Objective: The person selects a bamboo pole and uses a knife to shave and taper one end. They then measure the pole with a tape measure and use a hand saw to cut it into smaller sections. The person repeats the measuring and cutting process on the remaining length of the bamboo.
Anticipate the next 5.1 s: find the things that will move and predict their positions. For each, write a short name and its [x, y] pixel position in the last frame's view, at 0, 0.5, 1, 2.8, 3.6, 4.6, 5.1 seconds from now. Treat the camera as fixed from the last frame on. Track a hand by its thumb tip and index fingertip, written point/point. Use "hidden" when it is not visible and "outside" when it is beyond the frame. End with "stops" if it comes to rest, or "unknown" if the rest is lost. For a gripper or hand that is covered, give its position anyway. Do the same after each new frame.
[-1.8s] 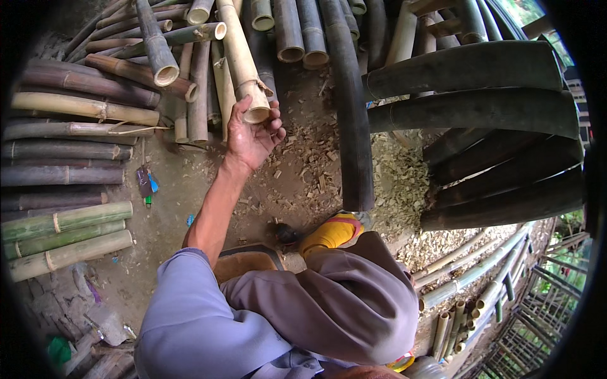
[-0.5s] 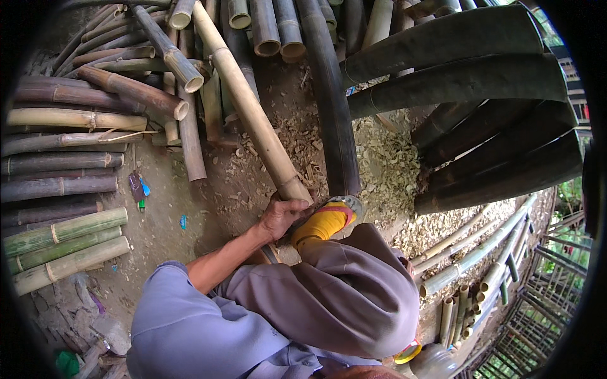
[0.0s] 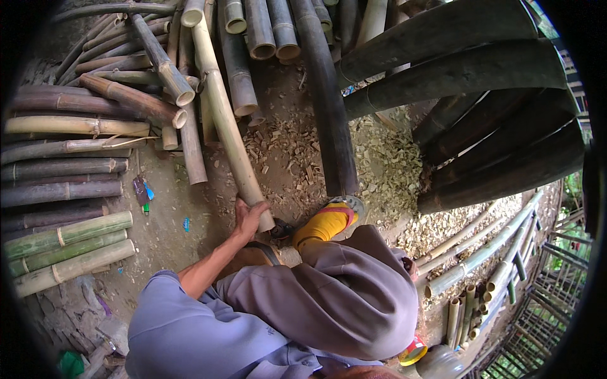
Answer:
long pale bamboo pole: [224, 118] [225, 117] [224, 119] [371, 217] [431, 273] [388, 312] [370, 273]
whitish wooden block: hidden hidden hidden [376, 270] [354, 276] [311, 335] [311, 335]
left hand: [266, 202]/[255, 195] [269, 205]/[259, 199] [256, 208]/[269, 193] [259, 148]/[285, 129] [403, 258]/[422, 240] [377, 302]/[391, 296] [364, 300]/[381, 302]
right hand: [400, 262]/[405, 261] [400, 263]/[405, 261] [400, 262]/[407, 262] [462, 273]/[458, 272] [355, 313]/[378, 307] [305, 342]/[306, 353] [299, 354]/[301, 364]

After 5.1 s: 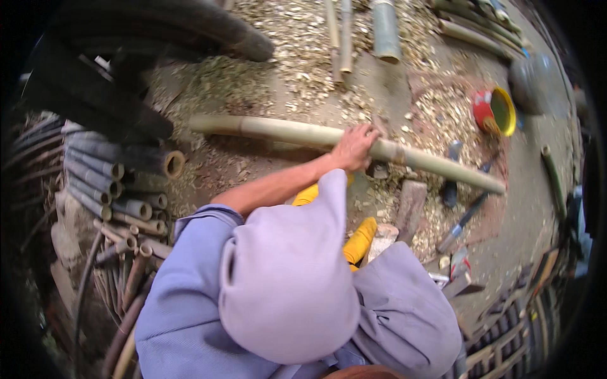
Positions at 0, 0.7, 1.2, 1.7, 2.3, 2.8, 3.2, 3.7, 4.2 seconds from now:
long pale bamboo pole: [327, 138] [352, 145] [369, 122] [488, 122] [561, 245] [582, 231] hidden hidden hidden
long knife with gray handle collar: [465, 220] [465, 220] [465, 220] [452, 269] [445, 312] [520, 318] [439, 223] [270, 142] [310, 212]
left hand: [367, 156]/[377, 134] [237, 118]/[244, 117] [189, 87]/[207, 73] unknown
right hand: [427, 252]/[444, 256] [429, 242]/[444, 248] [430, 233]/[440, 238] [411, 276]/[414, 272] [419, 298]/[428, 297] [481, 314]/[486, 308] [373, 281]/[397, 255] [269, 225]/[303, 193] [258, 246]/[313, 186]

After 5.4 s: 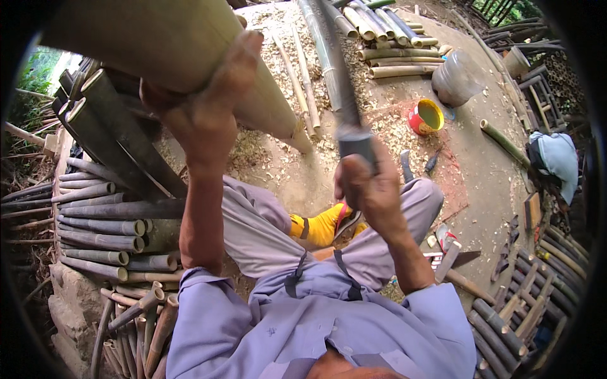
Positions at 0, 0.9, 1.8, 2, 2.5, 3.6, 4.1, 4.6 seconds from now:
long pale bamboo pole: [256, 95] [260, 81] [270, 85] [272, 86] [274, 86] [277, 78] [280, 80] [272, 80]
long knife with gray handle collar: [348, 104] [318, 108] [314, 121] [479, 91] [499, 103] [349, 132] [334, 121] [331, 119]
left hand: [239, 57]/[250, 36] [232, 28]/[235, 19] [224, 19]/[235, 4] [245, 46]/[243, 22] [250, 50]/[279, 19] [246, 27]/[234, 4] [238, 36]/[233, 0] [229, 42]/[233, 2]
right hand: [348, 157]/[344, 146] [330, 159]/[329, 157] [319, 168]/[328, 166] [438, 147]/[420, 122] [442, 155]/[418, 114] [334, 161]/[345, 143] [334, 167]/[340, 163] [332, 168]/[337, 172]

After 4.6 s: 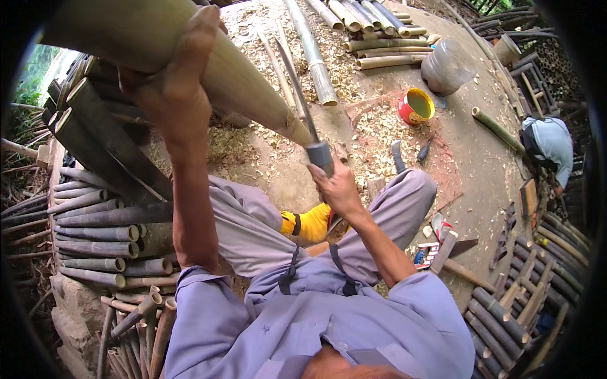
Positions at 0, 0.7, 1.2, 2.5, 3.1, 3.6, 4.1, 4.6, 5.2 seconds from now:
long pale bamboo pole: [237, 83] [257, 94] [258, 97] [250, 98] [269, 105] [270, 107] [242, 98] [207, 109] [203, 116]
long knife with gray handle collar: [307, 116] [299, 120] [308, 136] [385, 107] [299, 116] [306, 109] [333, 106] [317, 108] [341, 90]
left hand: [194, 49]/[192, 10] [242, 32]/[219, 25] [246, 40]/[221, 29] [233, 42]/[167, 29] [245, 34]/[225, 25] [261, 48]/[228, 34] [221, 37]/[171, 26] [183, 60]/[153, 54] [177, 87]/[146, 59]
right hand: [311, 166]/[317, 169] [297, 171]/[310, 159] [314, 175]/[323, 167] [330, 140]/[332, 125] [303, 164]/[311, 161] [310, 159]/[315, 158] [331, 163]/[330, 156] [316, 165]/[319, 157] [321, 155]/[332, 120]

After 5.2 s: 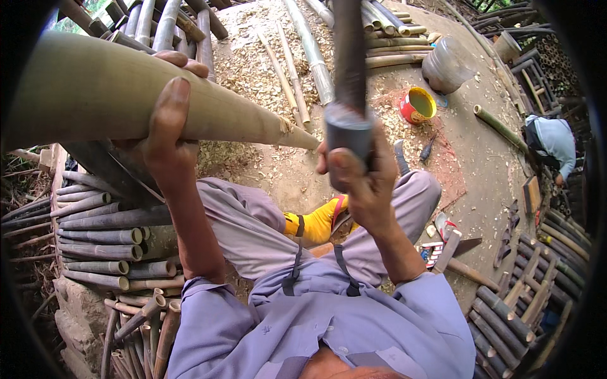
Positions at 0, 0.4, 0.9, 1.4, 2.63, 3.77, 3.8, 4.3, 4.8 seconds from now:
long pale bamboo pole: [209, 112] [211, 115] [214, 112] [219, 110] [270, 93] [269, 92] [273, 91] [288, 92] [297, 92]
long knife with gray handle collar: [350, 85] [313, 111] [333, 96] [362, 84] [337, 110] [422, 95] [448, 96] [474, 109] [459, 123]
left hand: [182, 82]/[150, 55] [172, 103]/[148, 55] [184, 94]/[146, 50] [191, 98]/[150, 53] [255, 69]/[223, 31] [245, 75]/[216, 33] [245, 77]/[217, 33] [269, 76]/[238, 30] [284, 74]/[247, 32]
right hand: [329, 151]/[340, 116] [323, 163]/[329, 146] [339, 155]/[336, 139] [350, 147]/[356, 122] [340, 156]/[350, 149] [397, 158]/[401, 139] [408, 152]/[413, 124] [396, 144]/[398, 118] [386, 153]/[392, 131]

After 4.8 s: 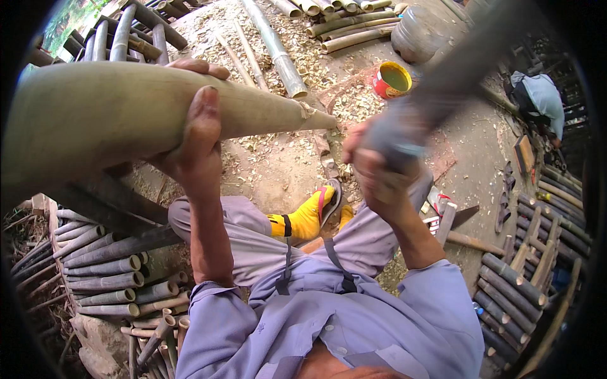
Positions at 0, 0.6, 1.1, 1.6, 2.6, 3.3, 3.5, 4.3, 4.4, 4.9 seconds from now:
long pale bamboo pole: [226, 110] [237, 111] [229, 122] [242, 116] [231, 113] [218, 139] [219, 145] [226, 166] [229, 165] [203, 169]
long knife with gray handle collar: [427, 99] [332, 110] [332, 112] [337, 109] [363, 109] [341, 141] [332, 136] [327, 149] [337, 137] [343, 144]
left hand: [205, 96]/[163, 60] [229, 95]/[164, 65] [202, 110]/[167, 78] [221, 106]/[177, 72] [210, 101]/[165, 68] [174, 162]/[149, 110] [170, 185]/[147, 124] [202, 211]/[170, 140] [204, 220]/[172, 148] [69, 231]/[69, 207]
right hand: [344, 150]/[351, 121] [341, 155]/[350, 146] [338, 149]/[348, 138] [345, 148]/[358, 144] [369, 161]/[368, 155] [338, 179]/[349, 173] [330, 178]/[340, 169] [322, 160]/[337, 150] [340, 166]/[355, 164] [342, 181]/[350, 184]

